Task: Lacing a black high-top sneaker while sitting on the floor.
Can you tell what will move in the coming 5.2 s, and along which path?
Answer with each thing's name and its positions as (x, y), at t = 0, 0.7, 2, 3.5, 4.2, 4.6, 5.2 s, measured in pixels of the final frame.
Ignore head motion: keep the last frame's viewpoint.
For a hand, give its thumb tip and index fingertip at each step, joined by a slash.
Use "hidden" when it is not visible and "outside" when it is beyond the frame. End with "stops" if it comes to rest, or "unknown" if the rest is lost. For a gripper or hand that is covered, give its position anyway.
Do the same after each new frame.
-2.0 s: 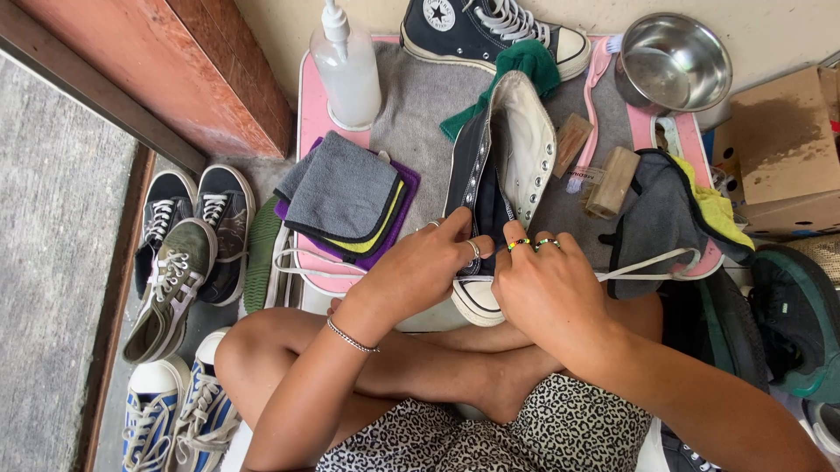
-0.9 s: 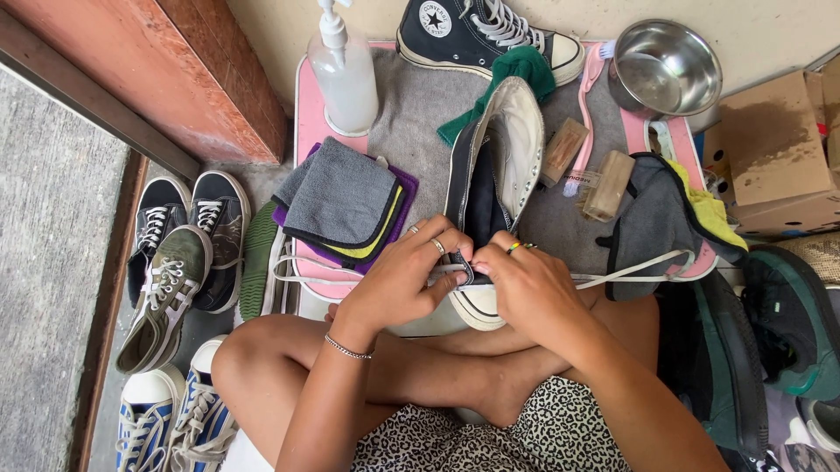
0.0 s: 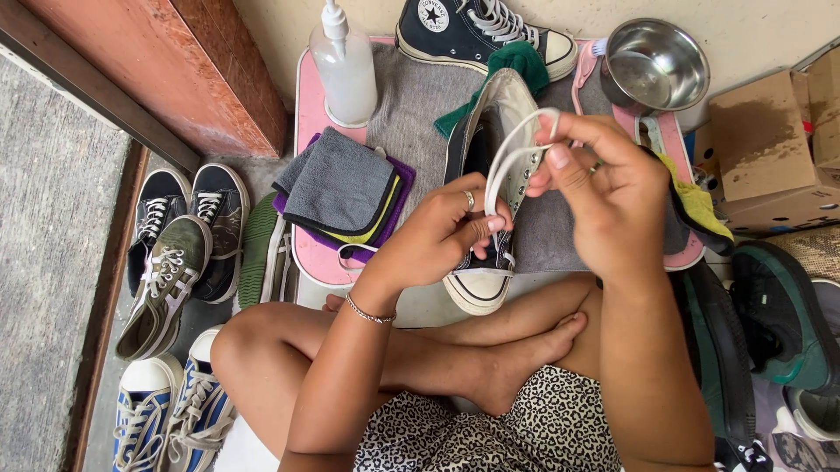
white shoelace: (501, 170) (504, 210) hidden (490, 173) (492, 183) stops
left hand: (502, 218)/(509, 228) (507, 274)/(497, 229) (487, 256)/(494, 234) (451, 210)/(459, 231) (471, 261)/(473, 258) (459, 256)/(467, 259) (472, 253)/(477, 253)
right hand: (552, 147)/(545, 122) (493, 229)/(492, 242) unknown

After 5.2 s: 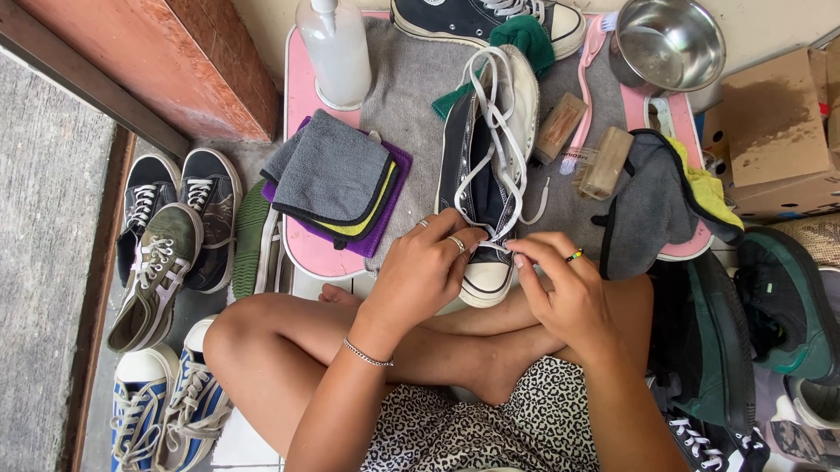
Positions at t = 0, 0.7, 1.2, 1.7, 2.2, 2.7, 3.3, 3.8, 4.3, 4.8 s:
left hand: (471, 246)/(476, 245) (481, 225)/(475, 221) (492, 210)/(485, 217) (491, 209)/(487, 220) (489, 217)/(484, 220) (496, 213)/(477, 216) (486, 244)/(491, 238) (488, 252)/(480, 247) (478, 251)/(475, 246) (496, 213)/(487, 212)
right hand: (519, 256)/(510, 246) (519, 243)/(514, 254) (516, 250)/(513, 256) (506, 249)/(514, 249) (515, 250)/(510, 257) (519, 247)/(518, 243) (513, 249)/(516, 248) (516, 247)/(510, 249) (515, 244)/(509, 251) (521, 231)/(524, 216)

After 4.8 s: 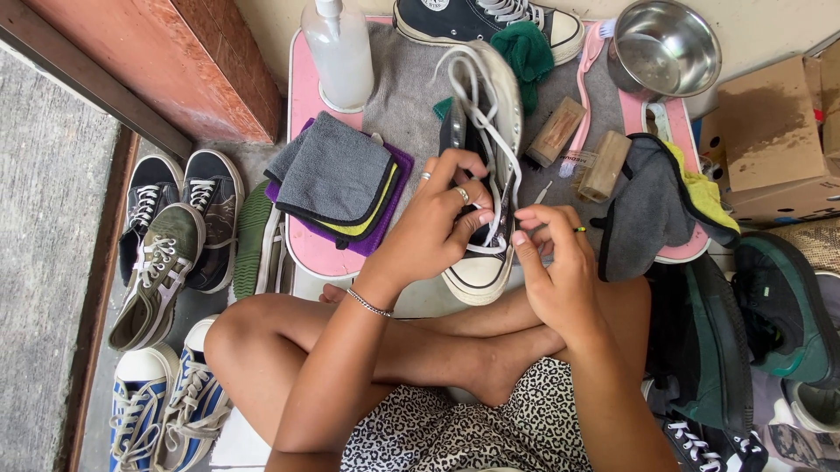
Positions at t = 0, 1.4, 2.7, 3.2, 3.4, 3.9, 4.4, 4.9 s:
white shoelace: (499, 177) (503, 193) (480, 237) stops
left hand: (495, 213)/(487, 213) (502, 231)/(509, 232) (294, 194)/(278, 185) (172, 204)/(164, 191) (173, 208)/(170, 195) (300, 205)/(303, 174) (467, 253)/(471, 238) (461, 249)/(472, 250)
right hand: (519, 232)/(522, 218) (494, 250)/(497, 232) (789, 178)/(789, 179) unknown

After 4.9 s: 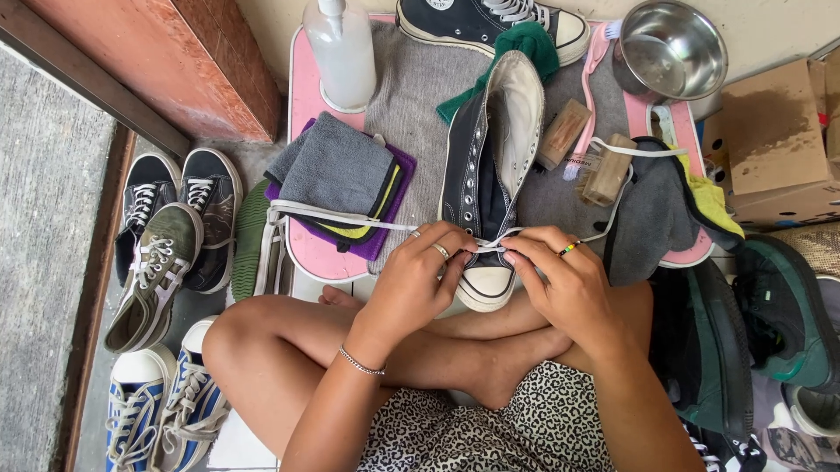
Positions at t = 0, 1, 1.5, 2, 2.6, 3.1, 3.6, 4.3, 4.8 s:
white shoelace: (487, 245) (491, 245) (491, 247) (491, 248) (497, 249) (503, 251) (507, 253) (494, 246) (488, 244)
left hand: (466, 252)/(477, 254) (461, 240)/(474, 237) (465, 229)/(462, 226) (463, 224)/(460, 226) (477, 236)/(488, 241) (490, 236)/(488, 228) (495, 241)/(484, 240) (473, 228)/(465, 232) (451, 231)/(439, 244)
right hand: (508, 251)/(500, 246) (518, 253)/(513, 250) (532, 259)/(534, 269) (522, 252)/(519, 260) (523, 252)/(526, 272) (518, 251)/(526, 269) (522, 249)/(540, 276) (522, 245)/(524, 222) (551, 227)/(552, 233)

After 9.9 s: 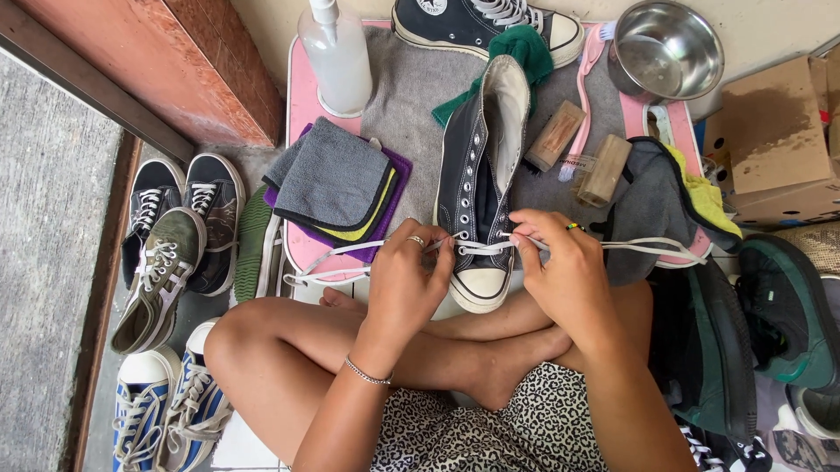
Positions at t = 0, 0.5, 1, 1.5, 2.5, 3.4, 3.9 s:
white shoelace: (483, 246) (484, 248) (480, 247) (472, 247) (474, 243) (503, 218) (522, 200)
left hand: (448, 242)/(446, 245) (460, 240)/(458, 240) (446, 240)/(463, 229) (461, 238)/(477, 219) (465, 234)/(464, 219) (480, 235)/(504, 195) (517, 209)/(523, 206)
right hand: (517, 234)/(509, 226) (504, 234)/(509, 234) (501, 225)/(501, 218) (490, 242)/(498, 229) (483, 233)/(477, 237) (561, 178)/(537, 202) (561, 162)/(540, 189)

